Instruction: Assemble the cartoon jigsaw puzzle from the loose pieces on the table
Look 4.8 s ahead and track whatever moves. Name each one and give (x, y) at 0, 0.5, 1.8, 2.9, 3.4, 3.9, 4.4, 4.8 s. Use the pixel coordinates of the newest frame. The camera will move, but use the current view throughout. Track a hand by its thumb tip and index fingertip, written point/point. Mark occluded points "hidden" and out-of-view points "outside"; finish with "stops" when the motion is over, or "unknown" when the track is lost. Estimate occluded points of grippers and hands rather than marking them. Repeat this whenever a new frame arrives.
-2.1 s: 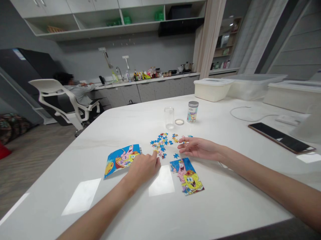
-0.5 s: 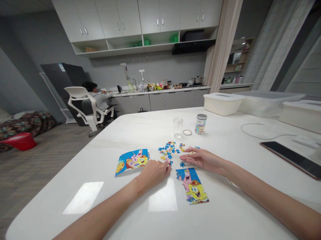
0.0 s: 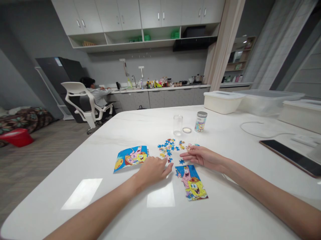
dark red and blue puzzle piece: (190, 151) (187, 150) (188, 151) (187, 151) (186, 153) (185, 154) (191, 145) (198, 143)
left hand: (171, 164)/(163, 167) (167, 171)/(162, 172) (166, 165)/(161, 164) (169, 168)/(166, 161) (169, 168)/(166, 159) (170, 168)/(167, 163) (167, 164)/(162, 167) (167, 167)/(164, 162)
right hand: (187, 151)/(188, 151) (186, 148)/(185, 149) (187, 151)/(188, 149) (185, 151)/(185, 151) (185, 153)/(184, 153) (186, 157)/(185, 151) (190, 147)/(191, 142) (197, 141)/(201, 137)

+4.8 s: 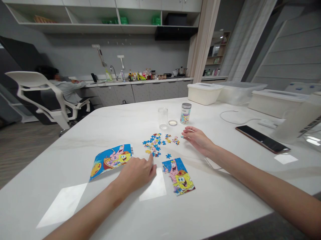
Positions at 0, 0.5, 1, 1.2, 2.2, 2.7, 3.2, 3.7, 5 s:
dark red and blue puzzle piece: (184, 135) (179, 137) (181, 138) (176, 139) (176, 139) (172, 144) (171, 145) (174, 145) (171, 147)
blue puzzle piece with pink edge: hidden hidden (155, 153) (153, 153) (149, 157) (149, 158) (152, 155) stops
left hand: (154, 165)/(150, 160) (154, 166)/(156, 156) (154, 166)/(155, 157) (154, 165)/(152, 160) (153, 164)/(149, 164) (153, 165)/(151, 160) (154, 166)/(155, 155) (154, 165)/(152, 160) (154, 165)/(151, 158)
right hand: (183, 134)/(186, 129) (179, 139)/(183, 132) (178, 141)/(182, 134) (176, 137)/(180, 135) (175, 135)/(174, 141) (172, 145)/(169, 143) (172, 146)/(171, 146) (173, 151)/(174, 144) (171, 150)/(171, 145)

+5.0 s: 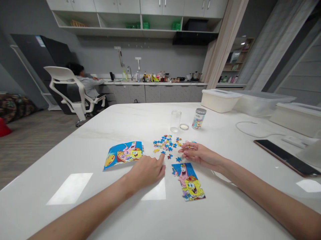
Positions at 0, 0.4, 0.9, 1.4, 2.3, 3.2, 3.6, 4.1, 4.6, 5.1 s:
blue puzzle piece: (179, 159) (179, 159) (179, 159) (179, 159) (179, 159) (180, 154) (180, 150) stops
dark red and blue puzzle piece: (183, 149) (185, 150) (185, 150) (186, 148) (184, 155) hidden hidden (189, 153) stops
right hand: (183, 152)/(183, 148) (183, 150)/(185, 149) (184, 155)/(185, 150) (184, 147)/(188, 152) (185, 158)/(185, 150) (184, 155)/(185, 154) (193, 153)/(185, 156) (199, 146)/(193, 142) (199, 146)/(192, 146) (195, 153)/(189, 148)

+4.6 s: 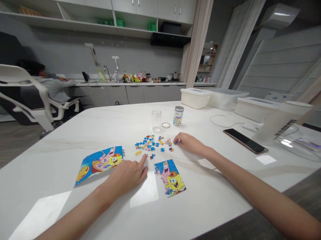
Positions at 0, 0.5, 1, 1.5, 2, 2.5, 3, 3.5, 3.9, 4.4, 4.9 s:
light blue puzzle piece: (176, 142) (174, 144) (173, 144) (172, 144) (171, 143) (170, 142) (170, 140) (170, 140) (172, 140) (169, 143) (170, 143)
right hand: (180, 143)/(174, 144) (177, 150)/(171, 146) (176, 150)/(171, 148) (178, 148)/(171, 146) (178, 147)/(172, 146) (171, 148)/(169, 146) (171, 144)/(168, 139) (171, 142)/(169, 139) (170, 144)/(169, 140) (169, 142)/(167, 141) (170, 145)/(168, 141)

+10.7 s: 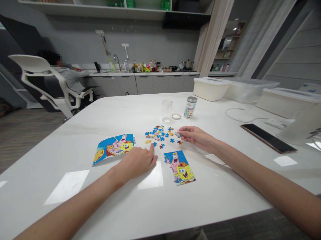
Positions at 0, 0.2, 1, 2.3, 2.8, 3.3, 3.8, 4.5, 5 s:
turquoise puzzle piece: hidden hidden hidden (153, 140) (157, 147) (155, 144) (160, 150) (154, 145) (154, 145)
left hand: (156, 155)/(153, 146) (156, 155)/(153, 148) (155, 155)/(160, 143) (157, 140)/(154, 145) (157, 144)/(156, 146) (160, 146)/(155, 149) (160, 151)/(162, 148) (155, 146)/(152, 144) (155, 141)/(153, 142)
right hand: (178, 134)/(179, 132) (179, 136)/(180, 132) (179, 137)/(180, 132) (181, 133)/(179, 134) (180, 139)/(177, 139) (183, 135)/(176, 130) (178, 139)/(169, 136) (176, 142)/(170, 142) (177, 142)/(178, 142)

